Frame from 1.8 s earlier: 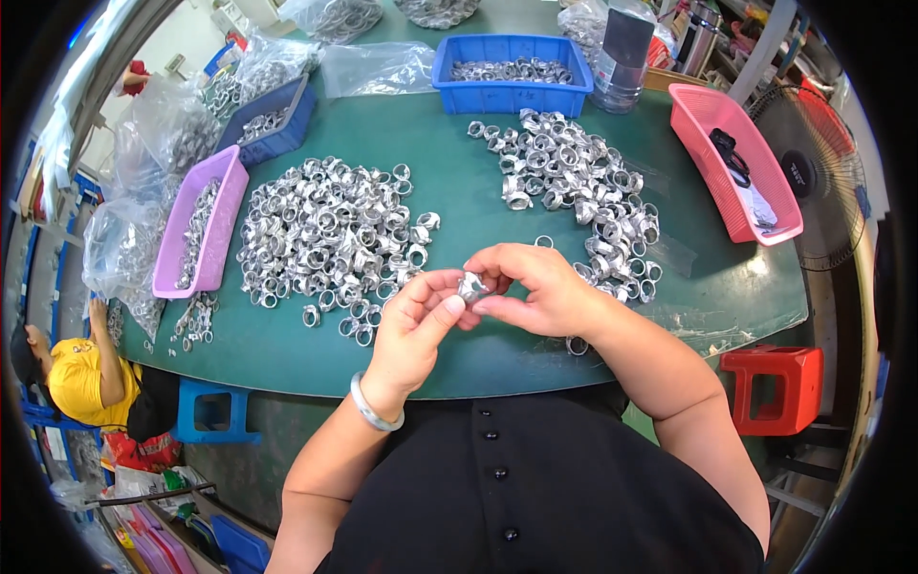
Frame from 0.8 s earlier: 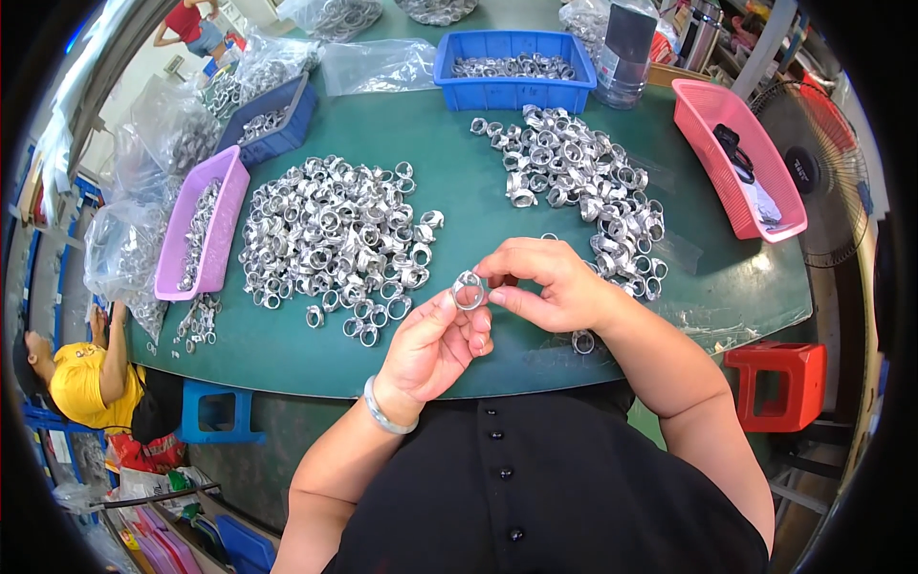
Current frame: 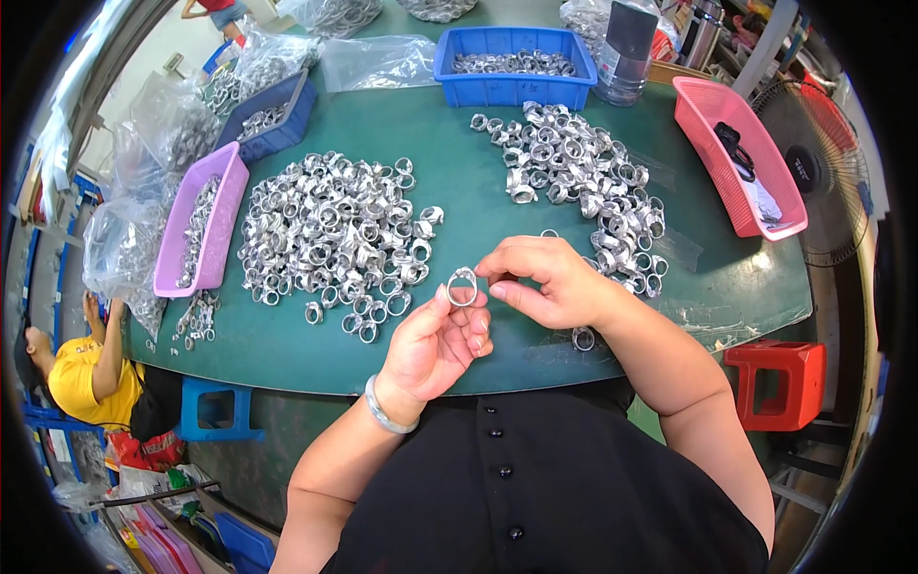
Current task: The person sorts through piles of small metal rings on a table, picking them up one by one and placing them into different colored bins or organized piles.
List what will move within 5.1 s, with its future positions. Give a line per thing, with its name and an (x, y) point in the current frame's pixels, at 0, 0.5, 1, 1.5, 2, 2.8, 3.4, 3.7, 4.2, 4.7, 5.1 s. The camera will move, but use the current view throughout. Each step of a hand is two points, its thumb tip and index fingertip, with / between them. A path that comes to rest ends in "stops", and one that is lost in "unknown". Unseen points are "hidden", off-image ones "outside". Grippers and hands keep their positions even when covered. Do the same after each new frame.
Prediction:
silver metal ring: (462, 287) (458, 289) (468, 301) (469, 298) (470, 288) (468, 293) (473, 302) (465, 305) (385, 298) (251, 320) (153, 375)
left hand: (439, 285)/(474, 297) (435, 282)/(461, 309) (454, 287)/(462, 323) (447, 278)/(468, 317) (466, 298)/(467, 267) (473, 304)/(465, 274) (476, 308)/(475, 291) (469, 311)/(466, 290) (393, 318)/(383, 273) (256, 330)/(241, 306) (147, 373)/(153, 374)

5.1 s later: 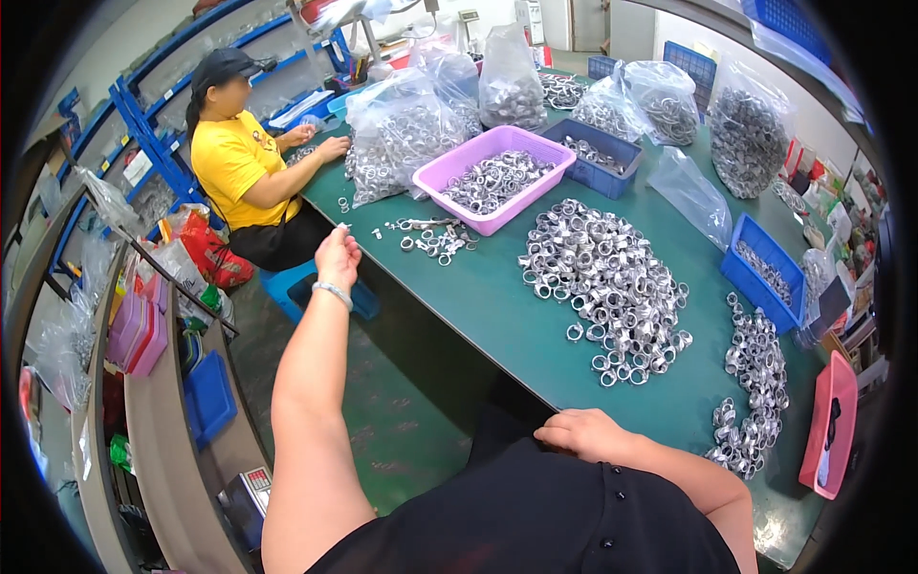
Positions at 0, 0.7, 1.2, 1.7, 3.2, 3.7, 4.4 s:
silver metal ring: (343, 228) (331, 198) (336, 196) (324, 194) (310, 182) hidden hidden
left hand: (340, 221)/(344, 228) (328, 192)/(332, 196) (327, 188)/(336, 192) (320, 188)/(327, 191) (301, 179)/(311, 176) (296, 180)/(306, 179) (501, 323)/(503, 312)
right hand: (555, 448)/(539, 435) (648, 467)/(651, 453) (652, 462)/(652, 449) (649, 467)/(655, 449) (651, 469)/(650, 450) stops

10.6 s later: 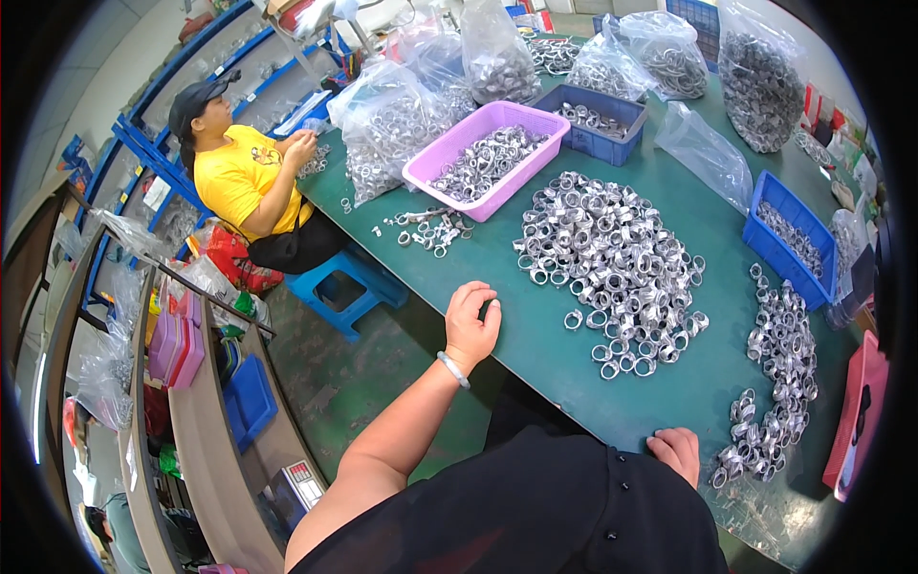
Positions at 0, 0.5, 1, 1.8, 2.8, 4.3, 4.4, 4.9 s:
left hand: (494, 301)/(492, 294) (490, 298)/(488, 287) outside outside (615, 419)/(623, 405) (557, 356)/(565, 336) (567, 357)/(578, 332) (595, 367)/(607, 345)

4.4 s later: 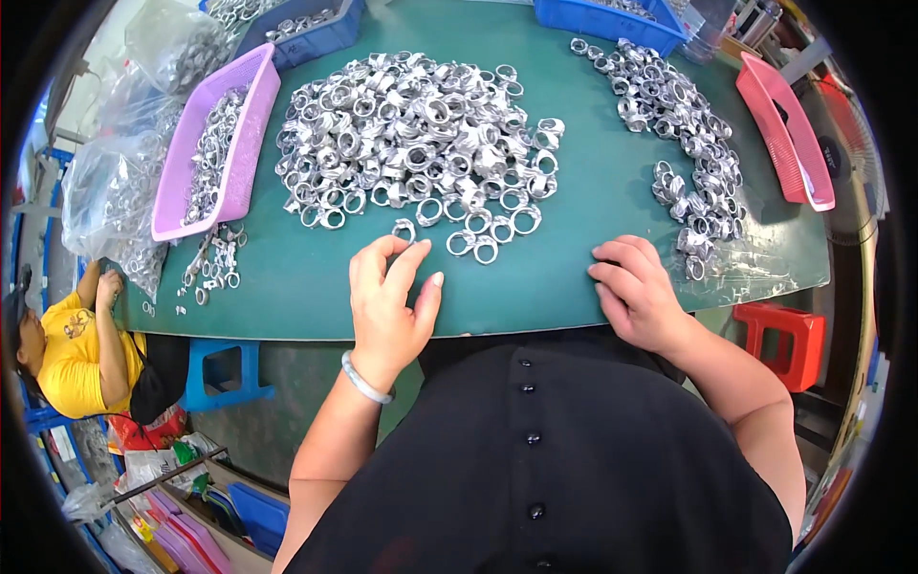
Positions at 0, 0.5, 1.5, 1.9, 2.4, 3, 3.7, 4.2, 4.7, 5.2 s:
silver metal ring: (635, 122) (635, 122) (635, 122) (635, 122) (627, 119) (624, 195) (620, 202) (614, 235) (620, 244) (621, 243)
left hand: (431, 268)/(420, 234) (469, 252)/(462, 222) (450, 251)/(445, 240) (464, 265)/(460, 245) (575, 261)/(579, 241) (619, 207)/(608, 174) (614, 228)/(605, 184) (604, 227)/(609, 237) (608, 233)/(615, 252) (609, 235)/(616, 253)
right hand: (602, 275)/(594, 256) (659, 228)/(658, 202) (637, 213)/(629, 177) (688, 218)/(688, 188) (632, 130)/(632, 114) (631, 212)/(630, 178) (634, 216)/(629, 190) (628, 246)/(622, 223) stops

